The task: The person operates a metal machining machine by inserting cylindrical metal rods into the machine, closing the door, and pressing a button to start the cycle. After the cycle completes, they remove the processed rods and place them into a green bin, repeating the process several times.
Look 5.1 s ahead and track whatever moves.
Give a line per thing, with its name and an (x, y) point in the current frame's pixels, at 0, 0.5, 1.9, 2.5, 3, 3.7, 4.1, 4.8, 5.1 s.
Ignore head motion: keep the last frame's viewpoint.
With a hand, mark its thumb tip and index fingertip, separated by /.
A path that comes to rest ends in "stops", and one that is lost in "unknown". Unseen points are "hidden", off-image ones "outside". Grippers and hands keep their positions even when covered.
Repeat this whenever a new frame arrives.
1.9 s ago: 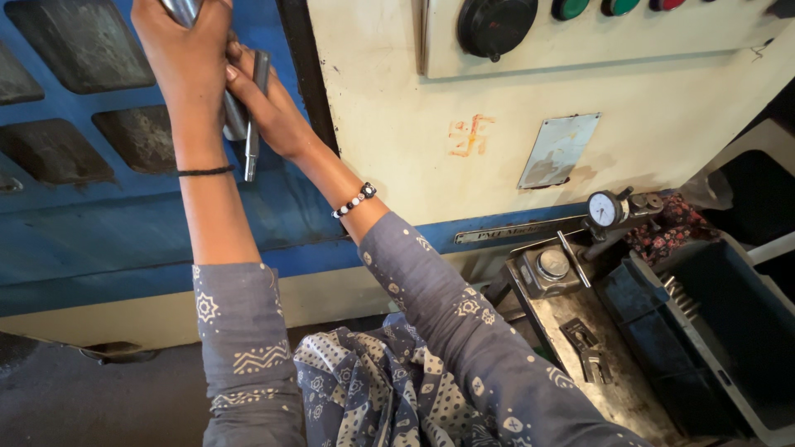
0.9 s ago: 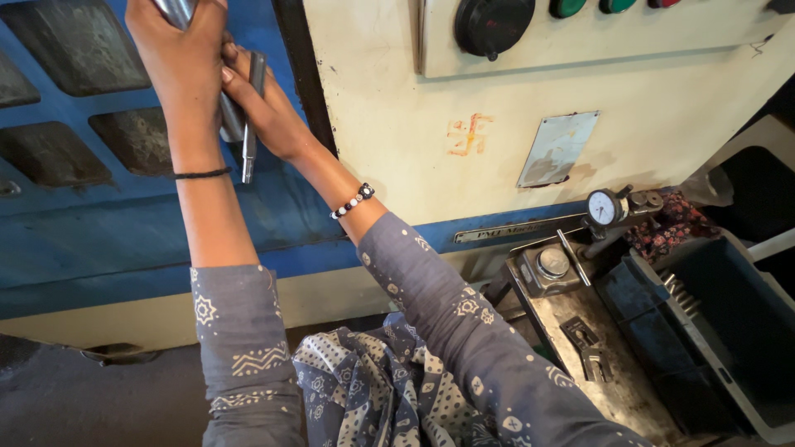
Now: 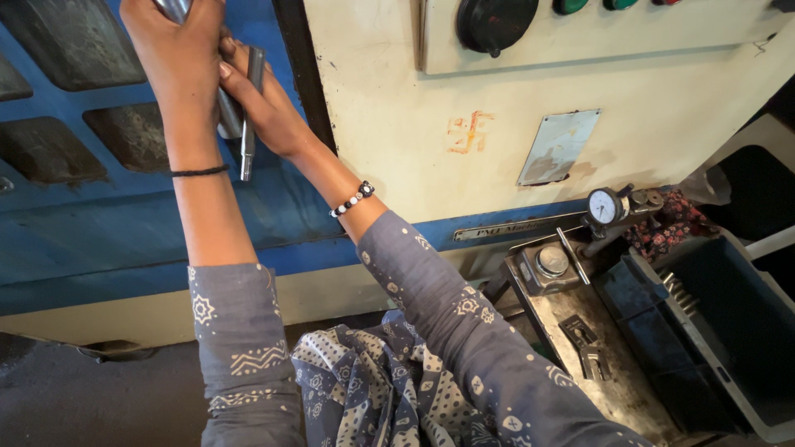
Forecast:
blue sliding machine door with windows: (118, 154) (120, 149) outside outside outside outside outside outside outside
steel rod with stepped end: (250, 115) (253, 115) (137, 155) (173, 155) (334, 226) (296, 198) (229, 158) (242, 139) (229, 145)
machined steel rod: hidden hidden hidden hidden hidden (181, 93) (181, 93) (212, 115) (189, 118)
left hand: outside/(202, 9) outside unknown
right hand: (223, 67)/(206, 52) (226, 68)/(211, 53) (116, 130)/(95, 82) (143, 140)/(127, 147) (324, 197)/(322, 202) (278, 166)/(280, 181) (215, 104)/(222, 121) (263, 114)/(237, 118) (233, 119)/(224, 135)

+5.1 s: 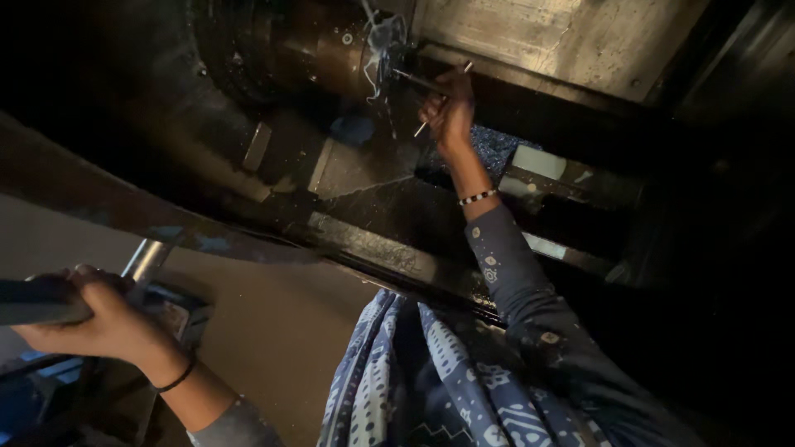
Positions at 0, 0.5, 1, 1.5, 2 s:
blue sliding machine door with windows: (87, 205) (100, 232) (100, 254) (112, 238) (151, 203)
steel rod with stepped end: (442, 99) (423, 84) (409, 75) (409, 72) (400, 64)
machined steel rod: (420, 81) (414, 72) (429, 105) (427, 122) (417, 118)
left hand: (83, 286)/(75, 286) (81, 296)/(39, 300) (81, 298)/(45, 303) (98, 300)/(82, 298) (95, 250)/(111, 253)
right hand: (464, 64)/(442, 78) (425, 47)/(413, 61) (399, 109)/(441, 77) (399, 145)/(432, 77) (386, 131)/(425, 64)

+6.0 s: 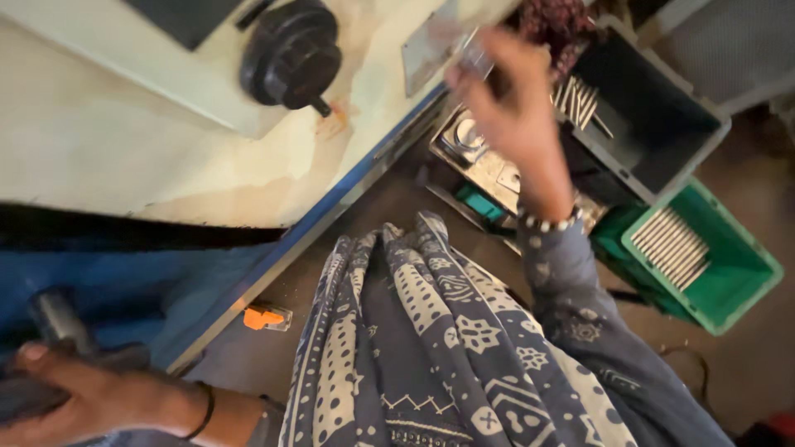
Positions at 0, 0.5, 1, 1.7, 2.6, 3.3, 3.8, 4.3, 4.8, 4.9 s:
blue sliding machine door with windows: (112, 298) (121, 292) (131, 286) (209, 347) hidden hidden hidden hidden hidden hidden
machined steel rod: (478, 62) (524, 176) (545, 165) hidden hidden hidden hidden hidden hidden hidden
right hand: (455, 83)/(456, 77) (525, 189)/(530, 175) (498, 204)/(508, 198) outside outside outside outside outside outside outside

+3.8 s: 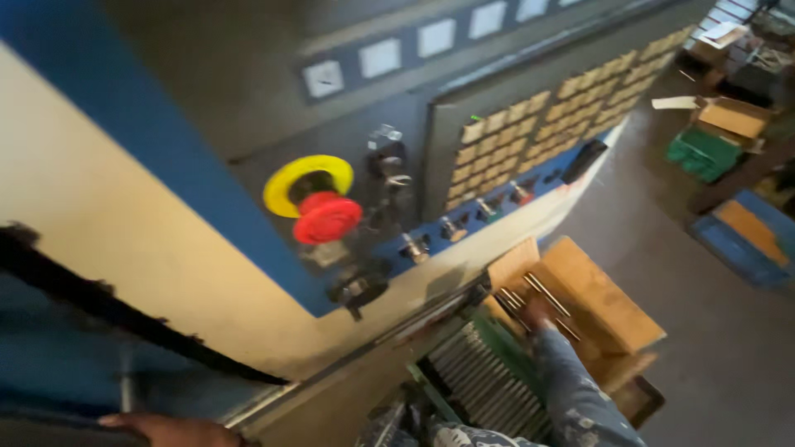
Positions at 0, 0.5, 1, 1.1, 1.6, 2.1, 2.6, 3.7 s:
worn blue sliding machine door: (100, 383) (42, 369) outside outside outside outside outside outside
plain steel rod: (542, 304) (584, 284) (314, 338) (263, 331) (97, 343) (60, 314) (71, 293) outside
machined steel rod: hidden hidden hidden hidden hidden (22, 284) (51, 288) (21, 323)
right hand: (513, 294)/(520, 284) (572, 262)/(588, 255) (321, 330)/(313, 317) (267, 325)/(261, 312) (65, 309)/(56, 303) (37, 263)/(38, 265) (81, 255)/(53, 281) outside/(15, 281)

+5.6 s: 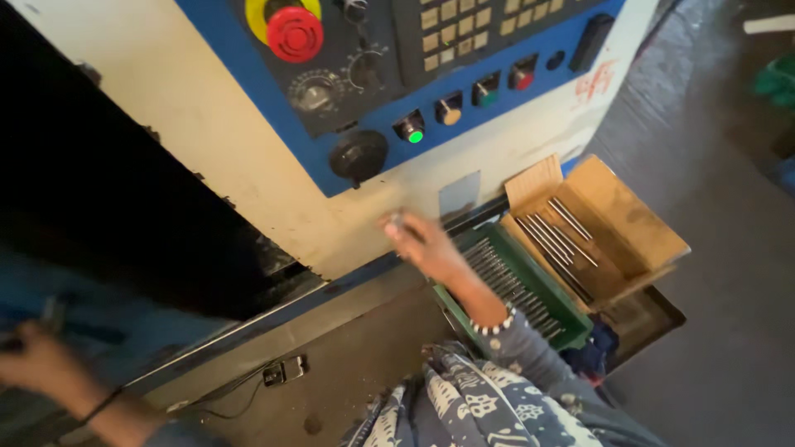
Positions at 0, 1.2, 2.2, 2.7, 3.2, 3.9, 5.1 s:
worn blue sliding machine door: (87, 341) (269, 343) stops
machined steel rod: (400, 223) (509, 441) (502, 419) (500, 421) (562, 408) outside outside
small metal snap gauge: hidden (497, 413) (492, 426) (488, 421) (477, 422) outside hidden
left hand: (41, 310)/outside outside/(497, 420) (477, 413)/(487, 415) (475, 407)/(488, 407) (471, 402)/(476, 400) outside outside
right hand: (390, 229)/(383, 225) (508, 446)/(515, 445) (508, 427)/(506, 419) (509, 431)/(504, 422) (539, 412)/(552, 424) outside outside

